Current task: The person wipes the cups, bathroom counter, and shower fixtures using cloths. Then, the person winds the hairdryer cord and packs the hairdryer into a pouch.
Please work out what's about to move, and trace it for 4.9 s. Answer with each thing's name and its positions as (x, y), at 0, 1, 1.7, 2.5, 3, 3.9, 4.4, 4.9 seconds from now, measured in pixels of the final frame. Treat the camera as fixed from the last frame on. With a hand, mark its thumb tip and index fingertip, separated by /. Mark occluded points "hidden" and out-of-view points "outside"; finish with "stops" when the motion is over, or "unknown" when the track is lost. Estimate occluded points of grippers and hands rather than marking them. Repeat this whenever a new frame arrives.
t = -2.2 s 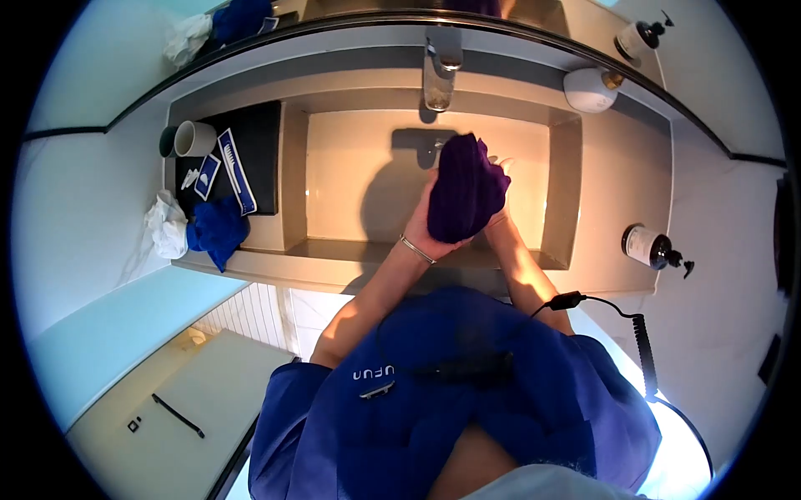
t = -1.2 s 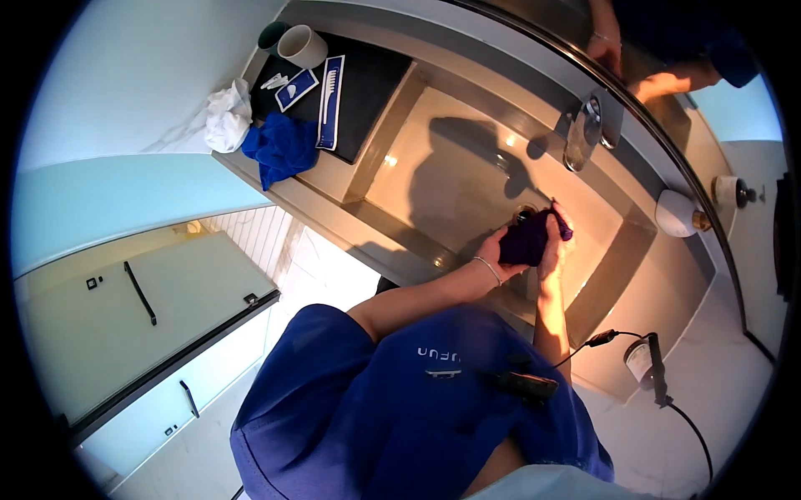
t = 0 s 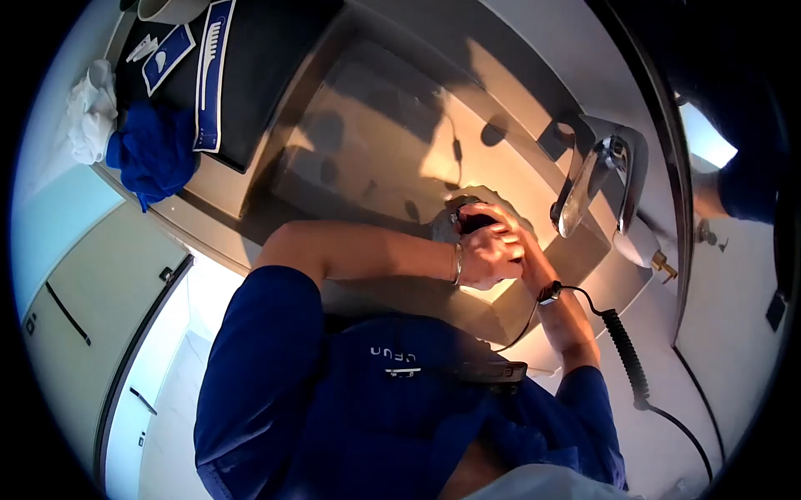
purple cloth: (477, 222) (492, 259) (477, 246) (466, 226) (471, 271) (496, 181) (452, 156) (491, 249)
left hand: (505, 278)/(507, 269) (465, 236)/(462, 227) (494, 301)/(500, 296) (495, 287)/(494, 282) (457, 258)/(459, 237) (404, 161)/(413, 119) (336, 153)/(334, 134) (460, 280)/(447, 265)
right hand: (486, 221)/(472, 209) (514, 261)/(521, 250) (470, 223)/(468, 233) (479, 223)/(470, 228) (506, 286)/(509, 248) (531, 256)/(545, 245) (494, 189)/(494, 177) (505, 254)/(507, 249)

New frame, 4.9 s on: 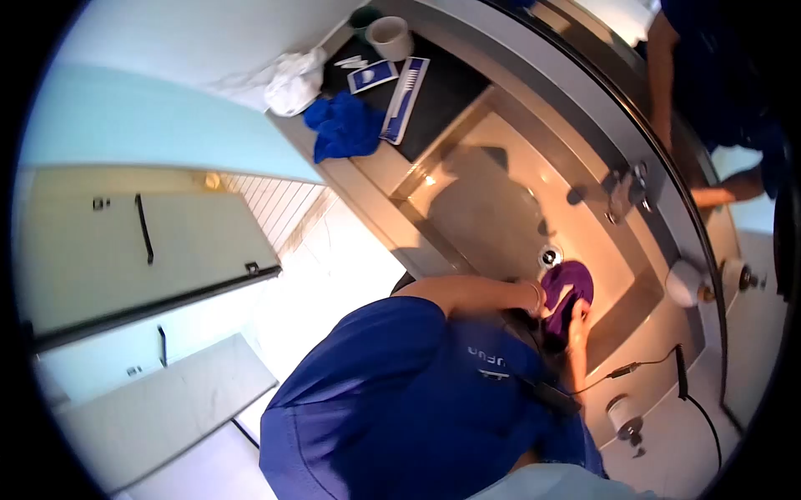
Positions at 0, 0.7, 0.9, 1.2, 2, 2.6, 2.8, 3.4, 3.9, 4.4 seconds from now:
purple cloth: (566, 294) (481, 213) (498, 213) (473, 223) (177, 199) (157, 46) (173, 44) (169, 46) (161, 82) (129, 62)
blue cloth: (343, 125) (350, 124) (353, 118) (267, 207) (150, 239) (143, 210) (139, 208) (155, 116) (161, 48) (173, 44)
frosted glass door with black handle: (144, 244) (144, 244) (144, 244) (144, 244) (130, 242) (132, 219) (131, 214) hidden hidden hidden
left hand: (537, 314)/(527, 304) (355, 144)/(333, 118) (340, 137)/(329, 122) (233, 209)/(241, 189) (147, 232)/(140, 232) (140, 203)/(135, 205) (137, 201)/(133, 203) (143, 116)/(150, 110) (151, 51)/(156, 45) (166, 50)/(166, 39)
right hand: (577, 298)/(579, 301) (472, 234)/(489, 206) (498, 228)/(514, 205) (442, 209)/(447, 210) (172, 196)/(180, 195) (154, 55)/(158, 42) (166, 46)/(169, 38) (170, 52)/(164, 47) (160, 80)/(164, 77) (123, 62)/(122, 56)

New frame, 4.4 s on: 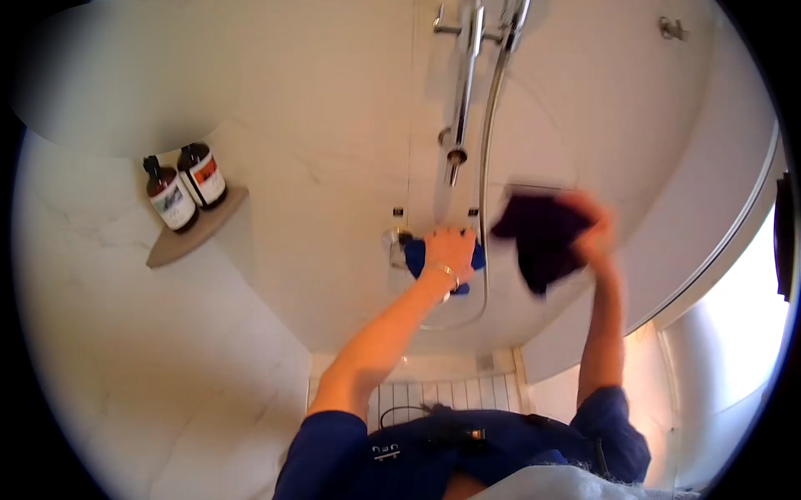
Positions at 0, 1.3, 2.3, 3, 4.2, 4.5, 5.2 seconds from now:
purple cloth: (541, 235) (568, 64) (378, 363) (173, 273) (353, 347) (356, 343) (277, 285)
blue cloth: (441, 260) outside (147, 224) (147, 406) (167, 237) (200, 211) (231, 349)
brown pump bottle with green-and-white label: (171, 197) (171, 197) (168, 182) (135, 372) (164, 185) stops
brown pump bottle with orange-and-white label: (203, 176) (203, 176) (203, 176) (203, 176) (203, 176) (194, 154) (220, 302)
left hand: (463, 261)/(463, 237) outside (147, 172)/(143, 165) (123, 398)/(97, 385) (156, 170)/(149, 172) (188, 146)/(176, 150) (200, 320)/(175, 294)
right hand: (565, 221)/(564, 199) (580, 107)/(581, 89) (370, 369)/(358, 347) (162, 269)/(158, 243) (347, 338)/(340, 332) (346, 333)/(340, 326) (264, 253)/(259, 240)

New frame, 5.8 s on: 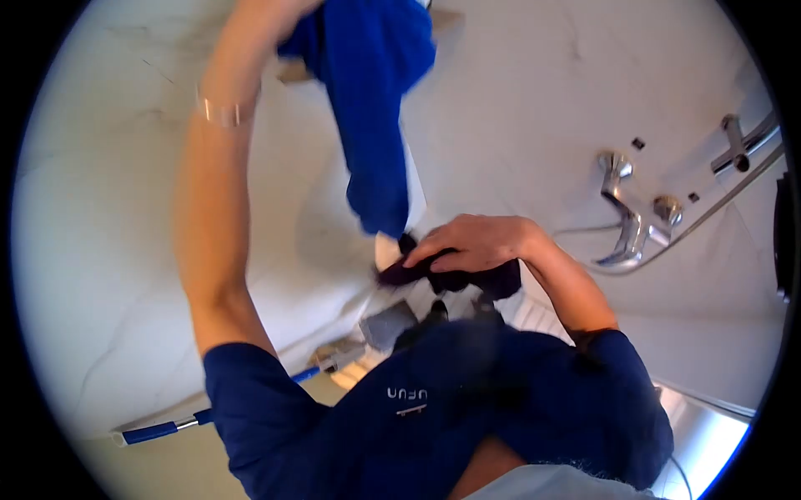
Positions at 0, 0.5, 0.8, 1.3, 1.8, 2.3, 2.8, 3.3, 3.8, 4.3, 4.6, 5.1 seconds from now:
purple cloth: (457, 271) (512, 333) (535, 359) (561, 389) (537, 410) (520, 423) (546, 448) (599, 478) (735, 399) (748, 377) (744, 355) (759, 315)
blue cloth: (369, 87) (330, 110) (304, 128) (381, 273) (515, 330) (598, 350) (622, 426) (706, 384) (704, 319) (719, 319) (718, 325) (718, 325)

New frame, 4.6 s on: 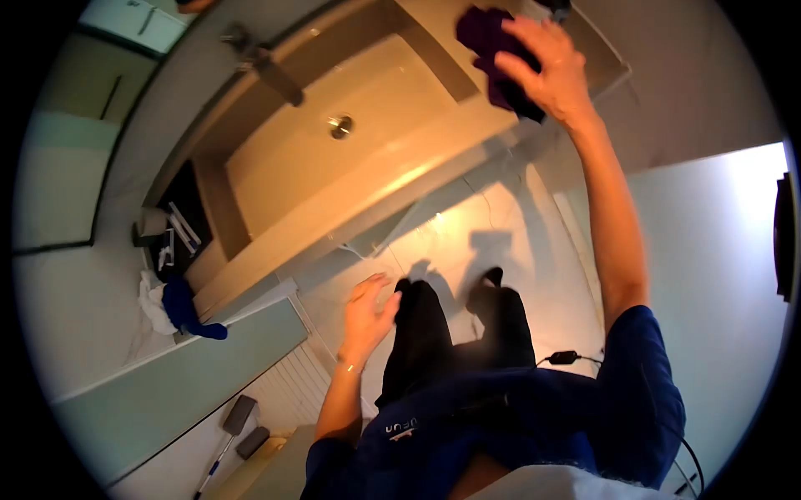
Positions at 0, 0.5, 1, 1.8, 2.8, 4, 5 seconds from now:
purple cloth: (498, 60) (514, 52) stops
white hairdryer with cord: hidden (516, 138) (523, 125) (491, 198) (485, 205) (500, 217) (508, 214)
left hand: (394, 295)/(385, 280) (472, 170)/(469, 157) (458, 147)/(460, 143) (485, 192)/(492, 189) (479, 196)/(484, 197) (505, 181)/(509, 174) (525, 223)/(534, 220)
right hand: (510, 62)/(517, 33) (524, 160)/(527, 159) (523, 136)/(521, 138) (523, 220)/(524, 209) (530, 208)/(529, 209) (521, 235)/(526, 233) (534, 218)/(535, 214)

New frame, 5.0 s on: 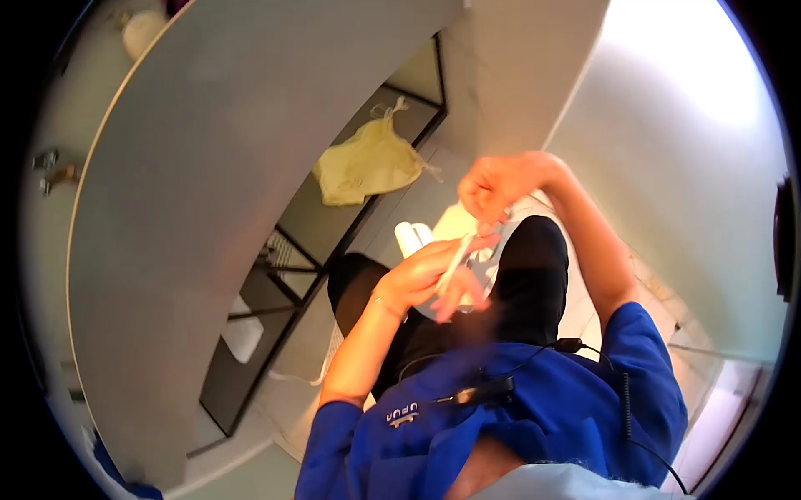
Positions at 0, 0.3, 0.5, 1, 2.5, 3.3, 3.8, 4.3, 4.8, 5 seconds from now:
white hairdryer with cord: (423, 245) (454, 304) (465, 288) (483, 307) (430, 293) (430, 275) (429, 273) (438, 299) (394, 253) (426, 282)
left hand: (460, 244)/(483, 229) (372, 192)/(399, 165) (437, 193)/(432, 168) (443, 236)/(490, 233) (451, 236)/(465, 250) (445, 266)/(454, 263) (443, 261)/(443, 255) (462, 241)/(461, 239) (453, 261)/(440, 262) (454, 268)/(442, 270)
right hand: (480, 226)/(479, 218) (457, 242)/(451, 250) (463, 270)/(465, 262) (503, 234)/(489, 239) (544, 160)/(540, 147) (442, 236)/(430, 231) (450, 237)/(440, 228) (470, 191)/(436, 194) (613, 227)/(610, 240) (591, 245)/(590, 259)

